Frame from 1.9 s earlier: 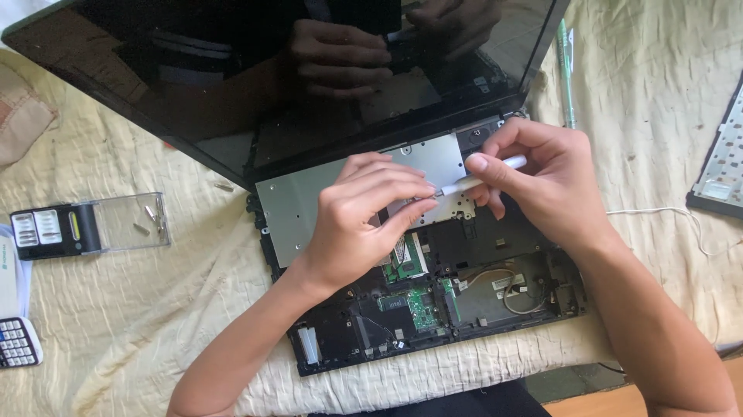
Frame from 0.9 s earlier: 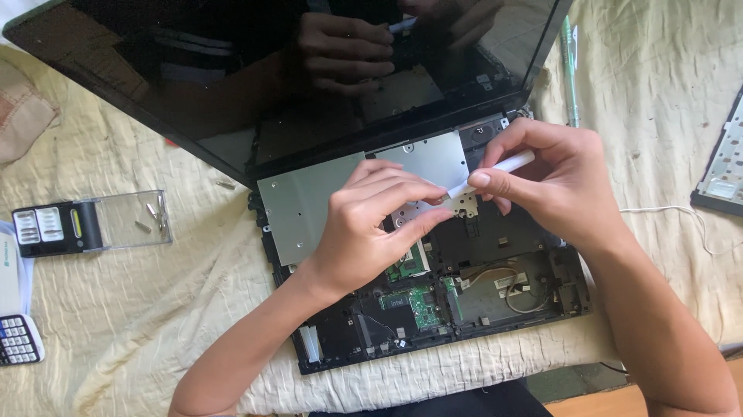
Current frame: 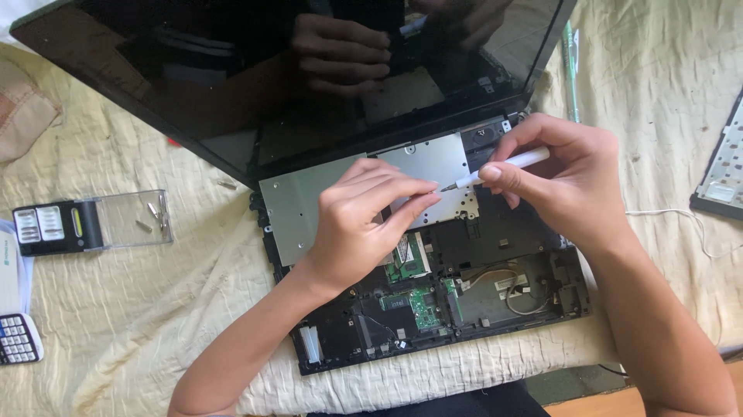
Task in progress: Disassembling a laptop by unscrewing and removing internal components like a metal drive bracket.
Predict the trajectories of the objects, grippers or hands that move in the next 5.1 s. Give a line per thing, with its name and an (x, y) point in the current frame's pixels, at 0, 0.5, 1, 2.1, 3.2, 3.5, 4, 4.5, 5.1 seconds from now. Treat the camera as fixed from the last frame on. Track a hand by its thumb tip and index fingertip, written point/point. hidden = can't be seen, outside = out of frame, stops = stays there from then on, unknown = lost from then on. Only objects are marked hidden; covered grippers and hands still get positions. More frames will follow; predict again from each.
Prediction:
white precision screwdriver: (496, 170) (495, 171) (489, 175) (502, 199) (496, 201) (494, 207) (475, 216) (479, 223) hidden
left hand: (435, 200)/(432, 189) (438, 203)/(441, 189) (443, 202)/(435, 183) (432, 218)/(448, 191) (422, 203)/(430, 185) (417, 212)/(424, 193) stops
right hand: (486, 173)/(502, 162) (480, 176)/(494, 164) (475, 180)/(486, 172) (486, 210)/(496, 205) (469, 200)/(492, 192) (473, 200)/(484, 190) (458, 207)/(496, 222) (459, 221)/(466, 182) (488, 218)/(461, 186)

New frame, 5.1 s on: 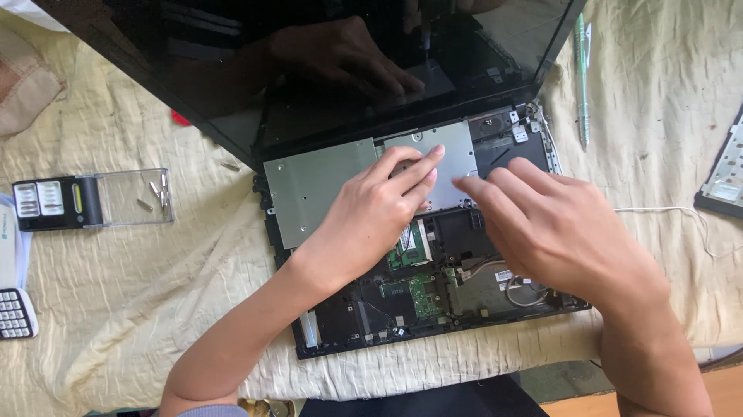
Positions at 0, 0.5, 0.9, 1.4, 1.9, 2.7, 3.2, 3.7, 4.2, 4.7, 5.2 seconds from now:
white precision screwdriver: hidden hidden hidden (487, 207) hidden hidden hidden (504, 215) (506, 220) (496, 217) (529, 212)
right hand: (491, 205)/(465, 171) (479, 189)/(472, 166) (488, 188)/(472, 164) (475, 200)/(490, 188) (487, 189)/(473, 147) (495, 194)/(475, 160) (494, 206)/(483, 193) (478, 216)/(501, 211) (491, 212)/(492, 211) (467, 209)/(491, 216) (485, 183)/(489, 182)

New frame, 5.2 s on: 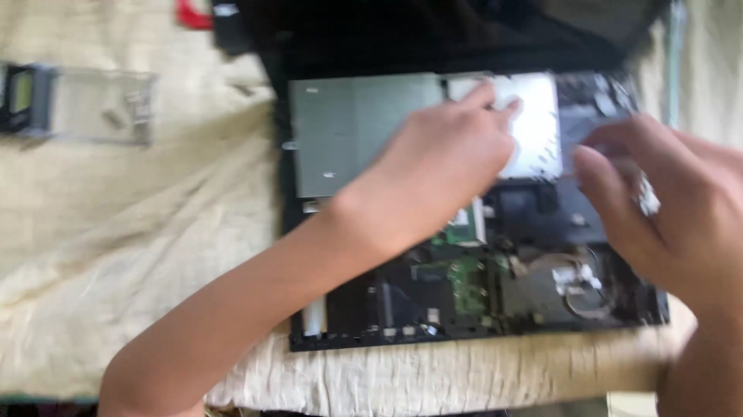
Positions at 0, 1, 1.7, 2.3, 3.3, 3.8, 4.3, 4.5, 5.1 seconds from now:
white precision screwdriver: (642, 191) (625, 162) (595, 186) (604, 177) (599, 175) (602, 186) (601, 187) (599, 189) (604, 192)
left hand: (485, 148)/(487, 147) (493, 166)/(506, 142) (492, 165)/(503, 145) (493, 164)/(513, 140) (570, 191)/(580, 179) (584, 203)/(612, 185) (562, 192)/(605, 184) (557, 194)/(605, 189) (572, 199)/(610, 194)
right hand: (586, 152)/(589, 152) (605, 159)/(614, 133) (563, 172)/(622, 203) (587, 184)/(593, 163) (616, 184)/(627, 156) (610, 198)/(617, 177) (600, 189)/(625, 181) (606, 202)/(616, 182) (647, 217)/(623, 176)

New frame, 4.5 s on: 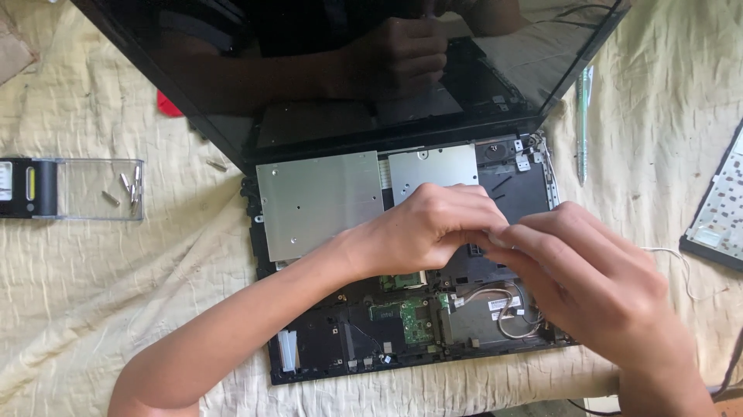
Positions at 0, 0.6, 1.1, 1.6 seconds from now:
right hand: (501, 251)/(502, 235) (536, 261)/(507, 230) (514, 249)/(510, 234) (523, 241)/(515, 233)

